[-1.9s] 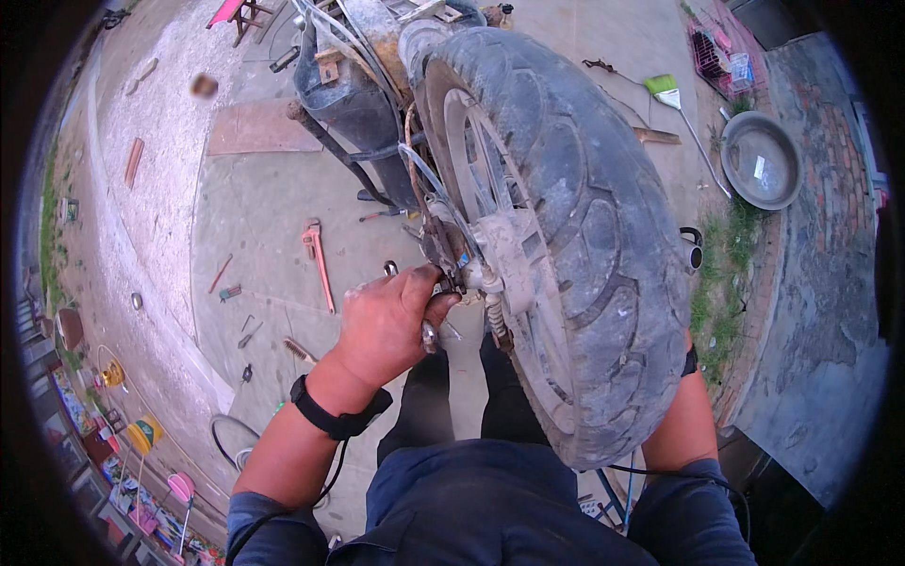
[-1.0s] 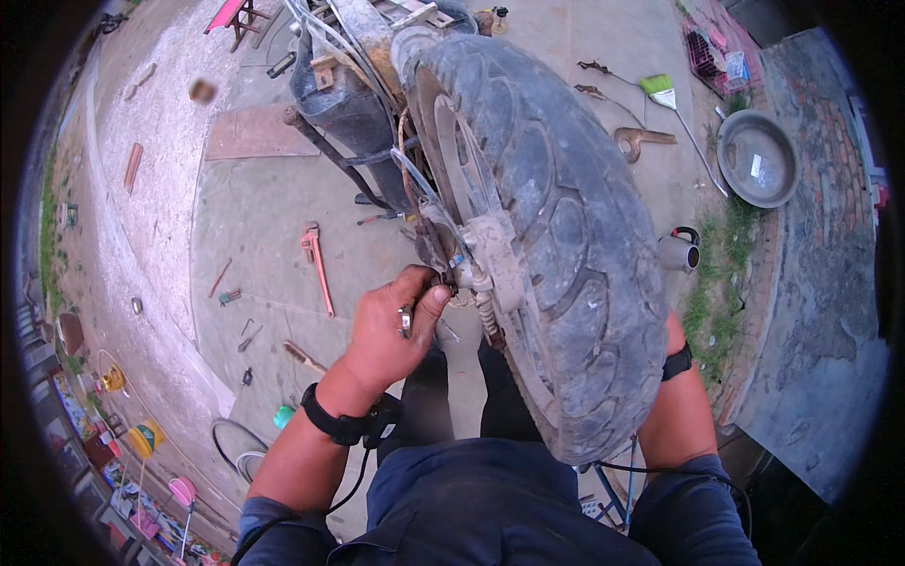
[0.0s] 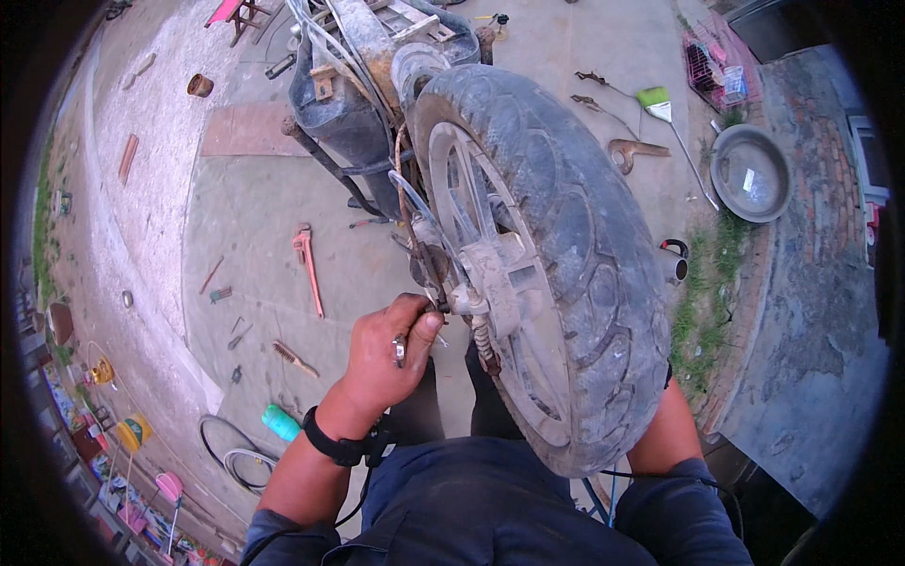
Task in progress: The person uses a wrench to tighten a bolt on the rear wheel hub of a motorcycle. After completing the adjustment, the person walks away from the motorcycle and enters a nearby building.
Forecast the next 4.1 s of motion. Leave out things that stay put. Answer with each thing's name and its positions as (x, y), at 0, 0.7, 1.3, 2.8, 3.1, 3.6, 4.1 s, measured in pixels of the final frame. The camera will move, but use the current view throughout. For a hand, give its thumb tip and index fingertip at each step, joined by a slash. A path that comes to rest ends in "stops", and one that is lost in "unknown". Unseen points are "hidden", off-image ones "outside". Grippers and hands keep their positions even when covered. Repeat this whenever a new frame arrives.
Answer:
small metal wrench: (400, 350) (411, 340) stops
right hand: (567, 245)/(540, 243) (585, 273)/(567, 263) (585, 271)/(561, 266) unknown

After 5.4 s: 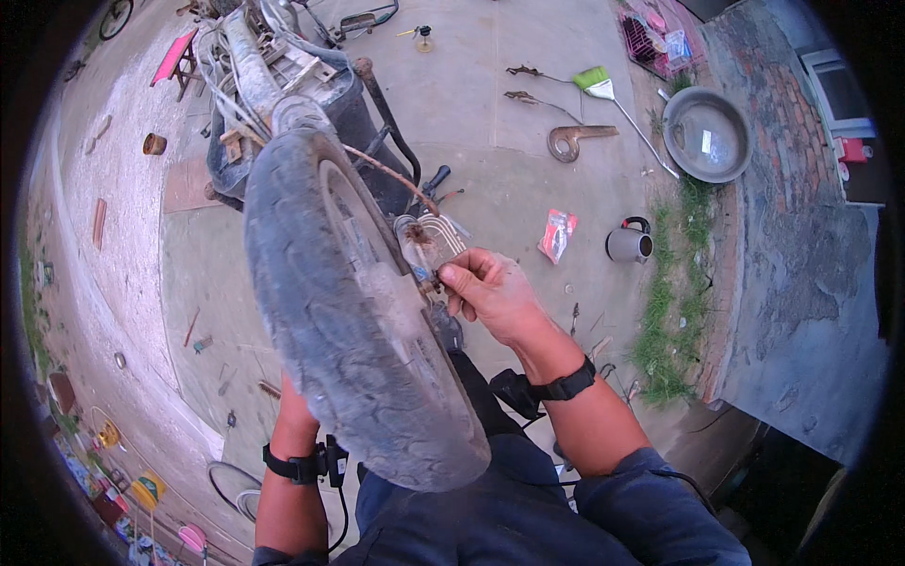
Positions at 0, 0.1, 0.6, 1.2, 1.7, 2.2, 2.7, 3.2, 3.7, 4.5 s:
motorcycle wheel with worn tire: (365, 308) (359, 309) (352, 311) (348, 313) (354, 315) (422, 290) (434, 289) (435, 285) (451, 283) (456, 280)
left hand: (334, 356)/(333, 329) (318, 352)/(328, 337) (325, 331)/(342, 346) (318, 334)/(335, 341) (318, 351)/(317, 332) (342, 330)/(349, 343) (350, 329)/(351, 348) (353, 334)/(353, 347) stops
right hand: (442, 270)/(441, 277) (439, 270)/(438, 279) (439, 272)/(434, 277) (440, 278)/(430, 272) (442, 287)/(437, 272) (464, 259)/(456, 264) (477, 261)/(467, 262) (463, 268)/(454, 252) (493, 261)/(486, 266) (491, 279)/(483, 266)

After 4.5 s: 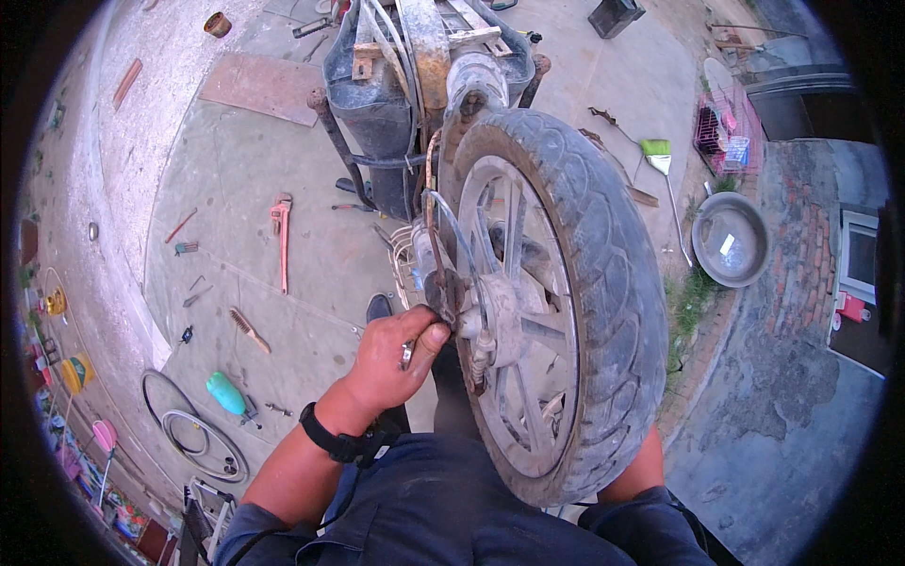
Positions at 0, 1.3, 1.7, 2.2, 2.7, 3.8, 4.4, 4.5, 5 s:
small metal wrench: (407, 354) (396, 355) (397, 361) (397, 368) (397, 376) (427, 372) (436, 358) (436, 354) (430, 362)
motorcycle wheel with worn tire: (554, 308) (532, 311) (451, 309) (441, 312) (518, 320) (556, 315) stops
left hand: (445, 330)/(435, 335) (435, 327)/(425, 339) (409, 342)/(415, 335) (392, 350)/(402, 342) (433, 355)/(432, 352) (474, 361)/(445, 360) (492, 356)/(444, 352) (493, 352)/(444, 342) (494, 362)/(447, 363)
right hand: (570, 314)/(566, 300) (555, 312)/(553, 296) (541, 310)/(533, 296) (544, 313)/(536, 302) (567, 315)/(561, 303) (579, 313)/(575, 295) stops

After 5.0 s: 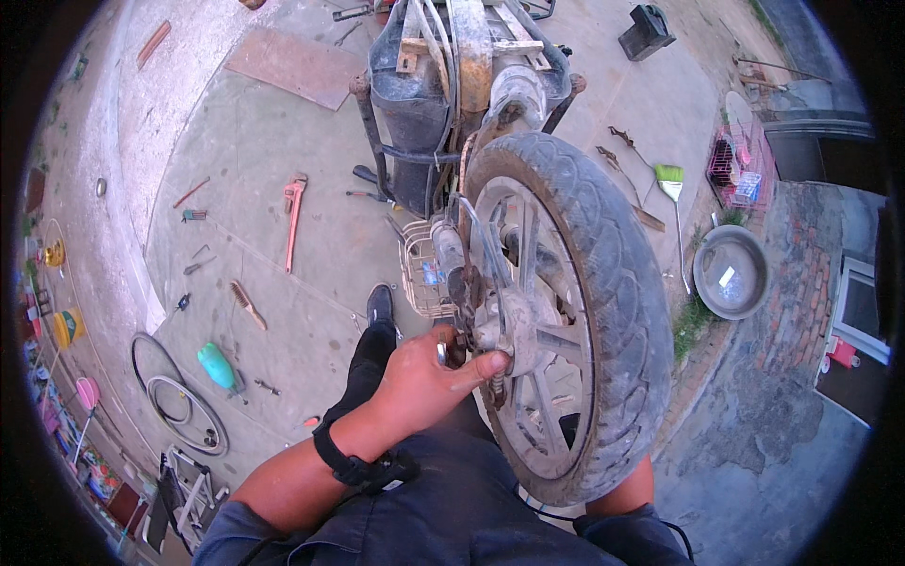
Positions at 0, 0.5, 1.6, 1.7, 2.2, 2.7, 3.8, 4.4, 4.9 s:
small metal wrench: (443, 354) (447, 359) (442, 342) (441, 342) (441, 341) (445, 344) (429, 340) (436, 355) (453, 360)
left hand: (506, 360)/(456, 357) (509, 366)/(452, 355) (500, 358)/(448, 341) (501, 360)/(451, 340) (501, 358)/(454, 335) (496, 356)/(450, 333) (468, 330)/(458, 334) (485, 370)/(467, 358) (508, 378)/(485, 370)
right hand: (584, 323)/(580, 307) (584, 325)/(579, 310) (581, 322)/(575, 305) (578, 320)/(573, 303) (571, 309)/(565, 293) (582, 320)/(577, 302) (595, 492)/(596, 397) (621, 443)/(608, 363) (636, 448)/(614, 359)

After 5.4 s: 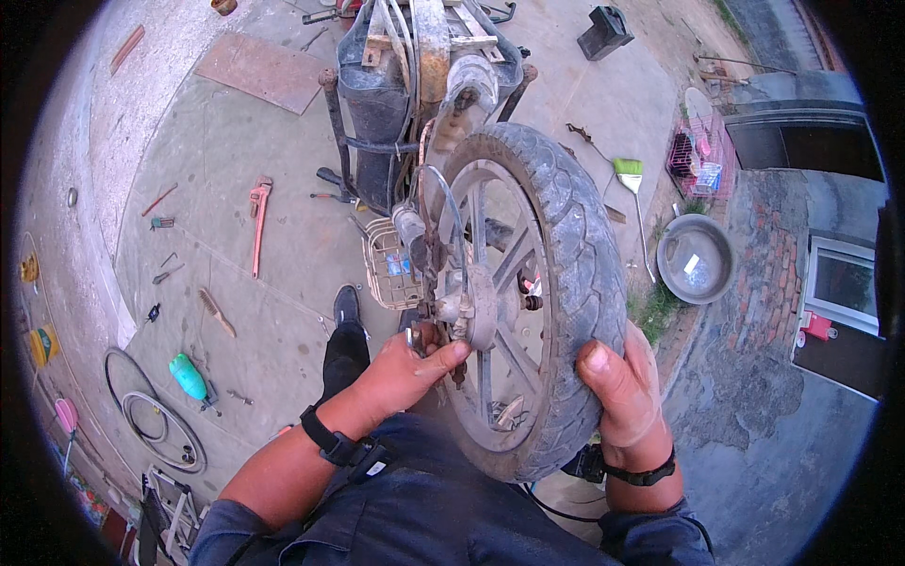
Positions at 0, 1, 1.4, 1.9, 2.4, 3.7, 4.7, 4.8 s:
small metal wrench: (413, 340) (411, 337) (413, 335) (414, 332) (412, 327) (396, 325) hidden hidden
motorcycle wheel with worn tire: (526, 303) (523, 298) (526, 293) (525, 294) (526, 292) (522, 279) (424, 278) (431, 275)
left hand: (463, 347)/(451, 356) (465, 339)/(463, 357) (463, 334)/(465, 353) (468, 329)/(477, 351) (468, 320)/(480, 347) (438, 317)/(440, 331) (388, 286)/(386, 295) (393, 282)/(388, 286)
right hand: (591, 350)/(548, 315) (613, 297)/(559, 290) (626, 284)/(560, 279) (626, 216)/(567, 220) (641, 211)/(577, 221) (632, 224)/(558, 232) (517, 287)/(504, 271) (515, 287)/(503, 274)

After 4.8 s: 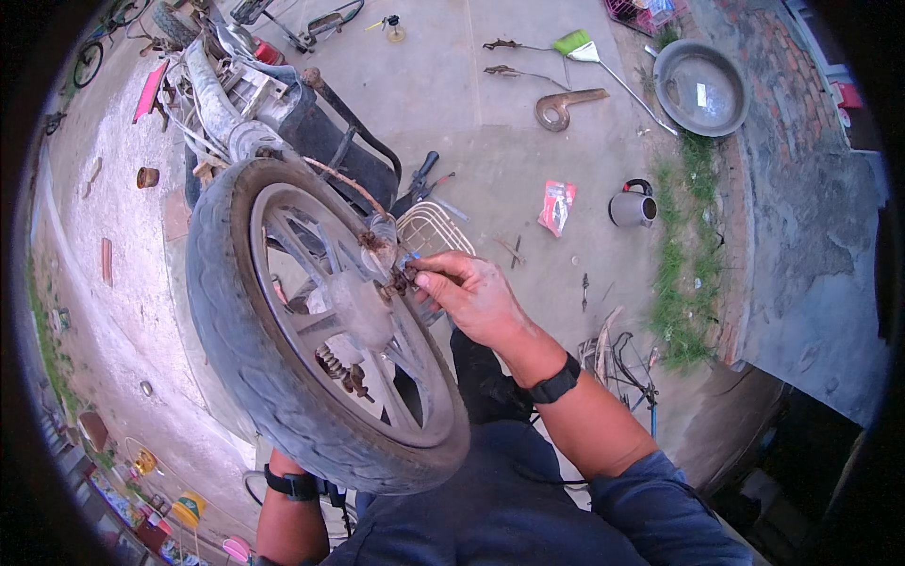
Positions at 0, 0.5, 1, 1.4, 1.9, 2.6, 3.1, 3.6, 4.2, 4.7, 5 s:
small metal wrench: hidden hidden (283, 368) (262, 362) (272, 365) (286, 368) (296, 361) (295, 363) hidden hidden hidden
motorcycle wheel with worn tire: (331, 323) (337, 323) (342, 317) (344, 314) (340, 321) (373, 302) (387, 298) (382, 299) (330, 325) (322, 331) (320, 332)
left hand: (304, 348)/(315, 348) (327, 373)/(321, 355) (302, 353)/(316, 342) (279, 336)/(300, 346) (297, 358)/(299, 339) (301, 341)/(330, 366) (321, 338)/(336, 356) (317, 338)/(336, 356) (291, 351)/(314, 352) (289, 353)/(306, 354) (284, 351)/(300, 352)
right hand: (419, 280)/(409, 271) (418, 278)/(412, 272) (411, 301)/(430, 271) (419, 300)/(442, 279) (407, 304)/(430, 287) (419, 293)/(434, 275) (430, 287)/(437, 272) (430, 280)/(432, 264) (406, 286)/(399, 275) stops

